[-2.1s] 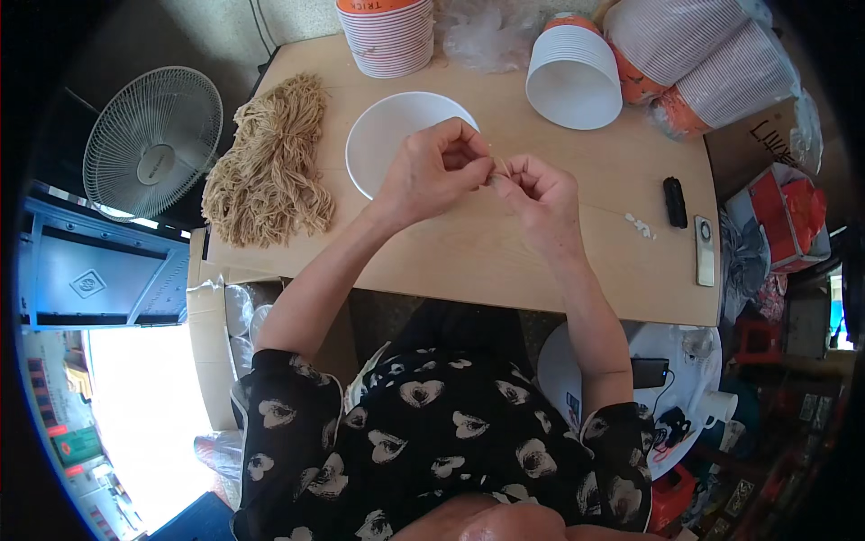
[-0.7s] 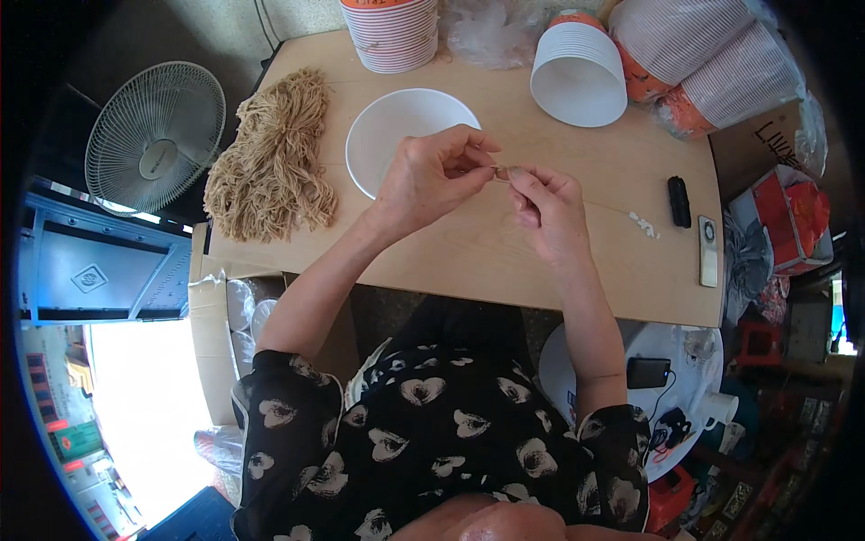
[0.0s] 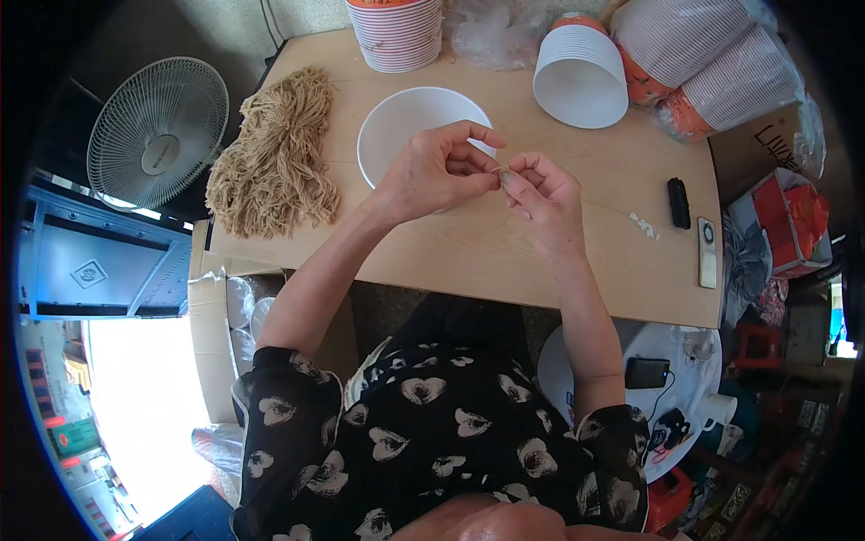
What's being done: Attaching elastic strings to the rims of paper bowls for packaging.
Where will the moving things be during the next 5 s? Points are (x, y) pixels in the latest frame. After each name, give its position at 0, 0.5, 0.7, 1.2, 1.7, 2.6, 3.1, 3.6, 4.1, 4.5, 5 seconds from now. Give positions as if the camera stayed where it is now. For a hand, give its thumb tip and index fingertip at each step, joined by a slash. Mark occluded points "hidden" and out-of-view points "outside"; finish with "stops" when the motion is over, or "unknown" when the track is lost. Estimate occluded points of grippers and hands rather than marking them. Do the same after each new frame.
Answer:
beige elastic string: (501, 172) (504, 173) (502, 172) (501, 175) (505, 178) (506, 178) (515, 176) (485, 207) (419, 193) (391, 221) (397, 181)
left hand: (490, 177)/(496, 151) (492, 182)/(500, 153) (491, 183)/(499, 160) (488, 184)/(491, 173) (489, 187)/(492, 177) (486, 186)/(499, 163) (490, 188)/(509, 163) (468, 207)/(471, 200) (371, 140)/(378, 109) (458, 109)/(480, 118) (463, 304)/(471, 239)
right hand: (506, 173)/(506, 171) (515, 175)/(510, 172) (510, 175)/(506, 171) (510, 176)/(500, 170) (518, 171)/(510, 174) (521, 165)/(517, 172) (532, 164)/(528, 167) (567, 234)/(568, 239) (534, 302)/(535, 300) (478, 347)/(476, 344) (445, 270)/(441, 269)

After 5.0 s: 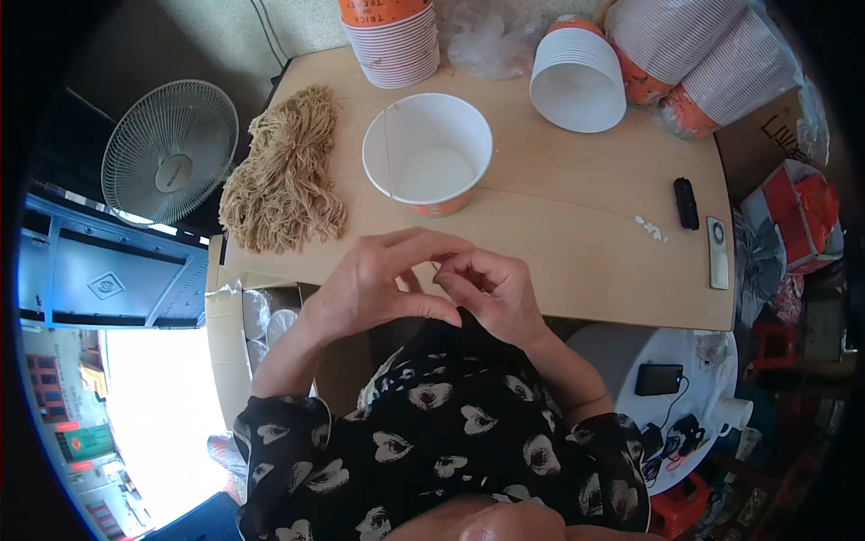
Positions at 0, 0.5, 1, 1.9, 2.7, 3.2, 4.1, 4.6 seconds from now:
orange and white paper bowl: (427, 153) (427, 153) (427, 153) (438, 168) (441, 166) (451, 159) (464, 157) (468, 157)
beige elastic string: (393, 196) (393, 219) (392, 216) (396, 196) (400, 164) (401, 150) (405, 141) (409, 137)
left hand: (458, 313)/(465, 250) (427, 271)/(428, 266) (440, 297)/(442, 257) (418, 234)/(424, 231) (429, 219)/(435, 220) (427, 213)/(435, 211) (425, 214)/(431, 211) (420, 216)/(426, 210)
right hand: (443, 281)/(440, 280) (475, 270)/(469, 278) (467, 278)/(468, 291) (463, 222)/(459, 213) (461, 219)/(456, 210) (451, 202)/(438, 187) (440, 203)/(437, 198) (439, 205)/(430, 195)

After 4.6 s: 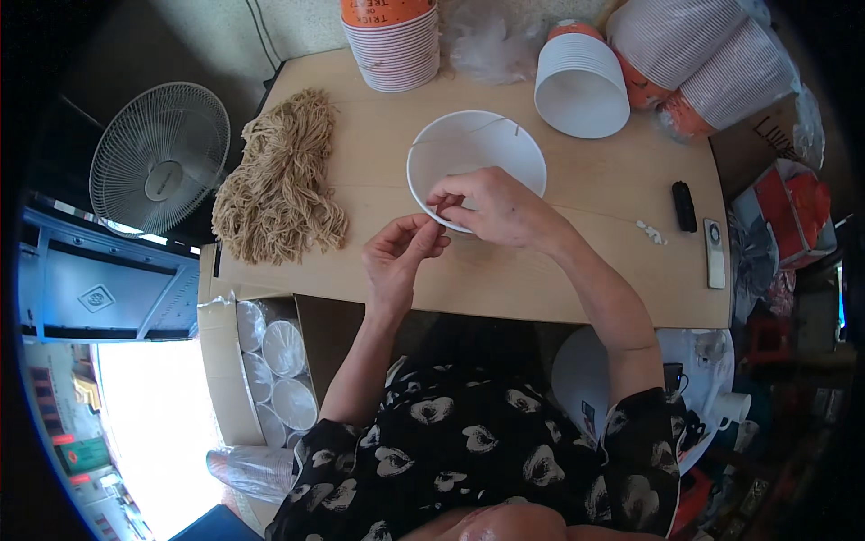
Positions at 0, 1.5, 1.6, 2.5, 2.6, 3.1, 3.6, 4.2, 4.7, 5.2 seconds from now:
beige elastic string: (416, 143) (413, 148) (416, 147) (388, 171) (386, 173) (406, 157) (413, 194) (414, 198) (421, 171) (452, 172)
right hand: (449, 215)/(438, 204) (449, 210)/(441, 205) (448, 213)/(436, 202) (455, 189)/(455, 189) (454, 196)/(453, 195) (442, 204)/(435, 200) (445, 194)/(449, 196) (441, 205)/(441, 207) (460, 157)/(453, 164) (477, 148)/(463, 146)

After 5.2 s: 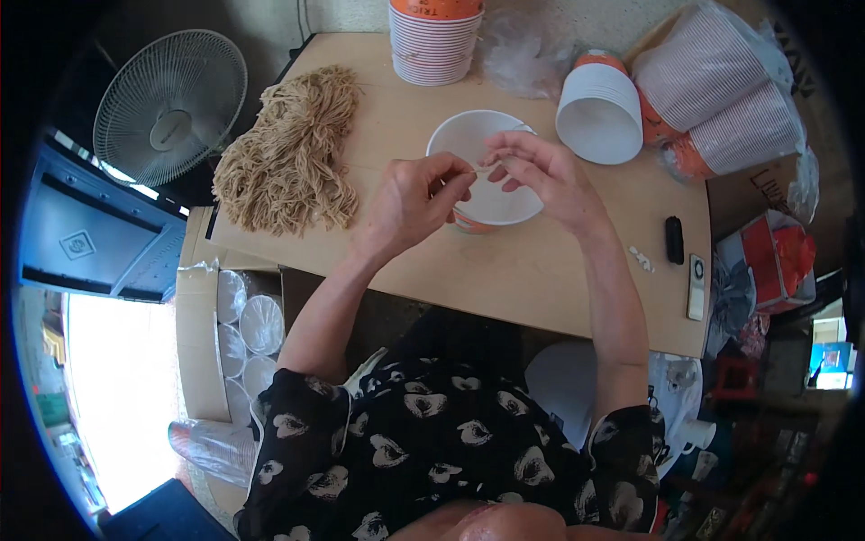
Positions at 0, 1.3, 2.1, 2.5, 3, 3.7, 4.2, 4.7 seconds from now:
orange and white paper bowl: (484, 172) (484, 172) (484, 172) (484, 172) (490, 155) (485, 176) stops
beige elastic string: (480, 172) (506, 195) (505, 154) (471, 171) (484, 184) (468, 144) (452, 176) (462, 194)
left hand: (467, 181)/(467, 180) (486, 201)/(484, 201) (486, 174)/(487, 172) (456, 189)/(449, 183) (509, 148)/(505, 149) (479, 144)/(500, 117) (468, 142)/(487, 138) (461, 160)/(474, 163)
right hand: (509, 154)/(494, 150) (544, 197)/(546, 201) (534, 190)/(523, 188) (533, 188)/(522, 180) (503, 201)/(492, 191) (491, 195)/(491, 186) (480, 198)/(483, 186) (477, 197)/(484, 193)

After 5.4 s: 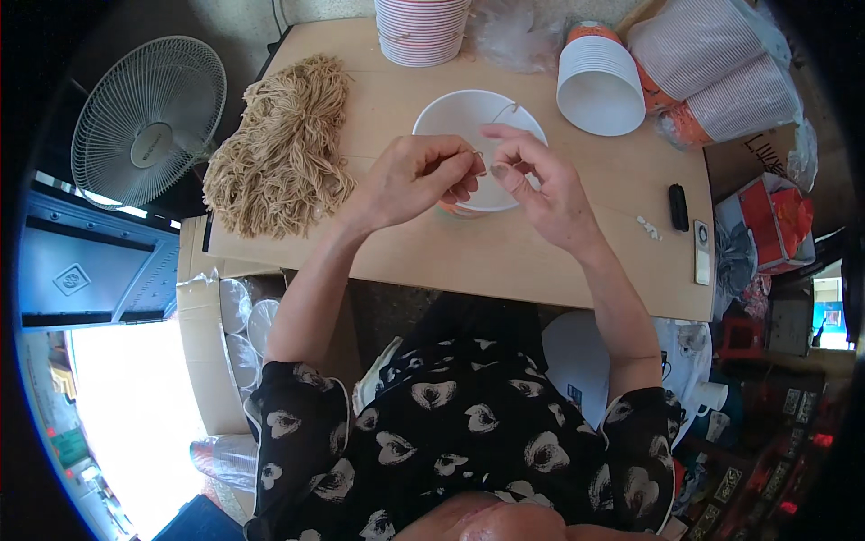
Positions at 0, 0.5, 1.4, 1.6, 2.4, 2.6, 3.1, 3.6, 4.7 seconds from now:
beige elastic string: (481, 156) (476, 154) (459, 158) (456, 156) (465, 156) (462, 155) (462, 154) (463, 162) (463, 163)
left hand: (470, 158)/(474, 176) (455, 157)/(466, 162) (448, 174)/(452, 167) (447, 174)/(451, 167) (446, 176)/(452, 170) (449, 171)/(453, 155) (447, 166)/(448, 155) (448, 157)/(449, 156) (455, 175)/(457, 165)
right hand: (497, 168)/(498, 167) (490, 149)/(488, 155) (489, 130)/(471, 148) (485, 135)/(465, 154) (479, 141)/(474, 148) (470, 142)/(467, 150) (470, 142)/(466, 153) (488, 145)/(494, 131) (469, 165)/(467, 172)

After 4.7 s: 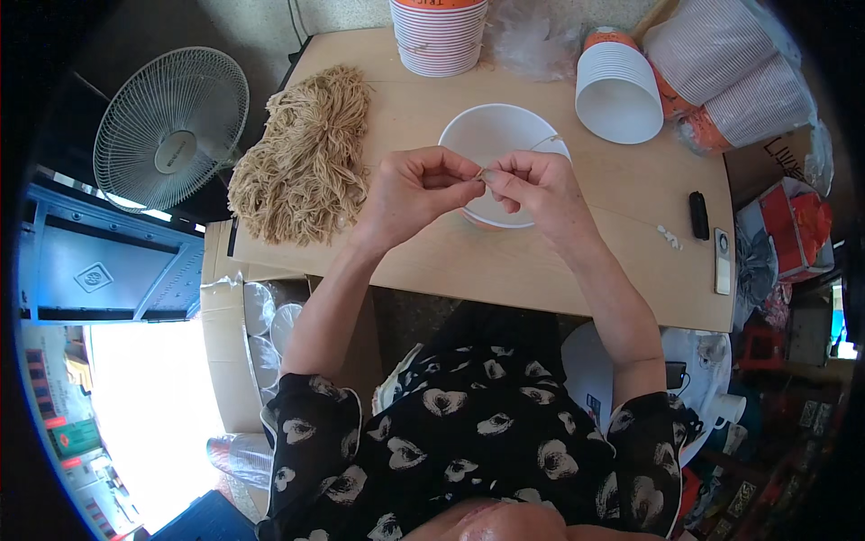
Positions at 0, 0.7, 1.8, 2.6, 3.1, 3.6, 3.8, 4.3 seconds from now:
left hand: (475, 187)/(477, 177) (471, 176)/(476, 176) (472, 182)/(475, 175) (474, 184)/(477, 176) (476, 184)/(477, 178) (476, 183)/(477, 175) (474, 181)/(480, 168) (474, 186)/(480, 157)
right hand: (489, 176)/(487, 183) (492, 183)/(491, 175) (499, 176)/(497, 173) (494, 177)/(489, 174) (494, 176)/(491, 175) (496, 175)/(491, 175) (497, 169)/(495, 174) (517, 148)/(515, 161)

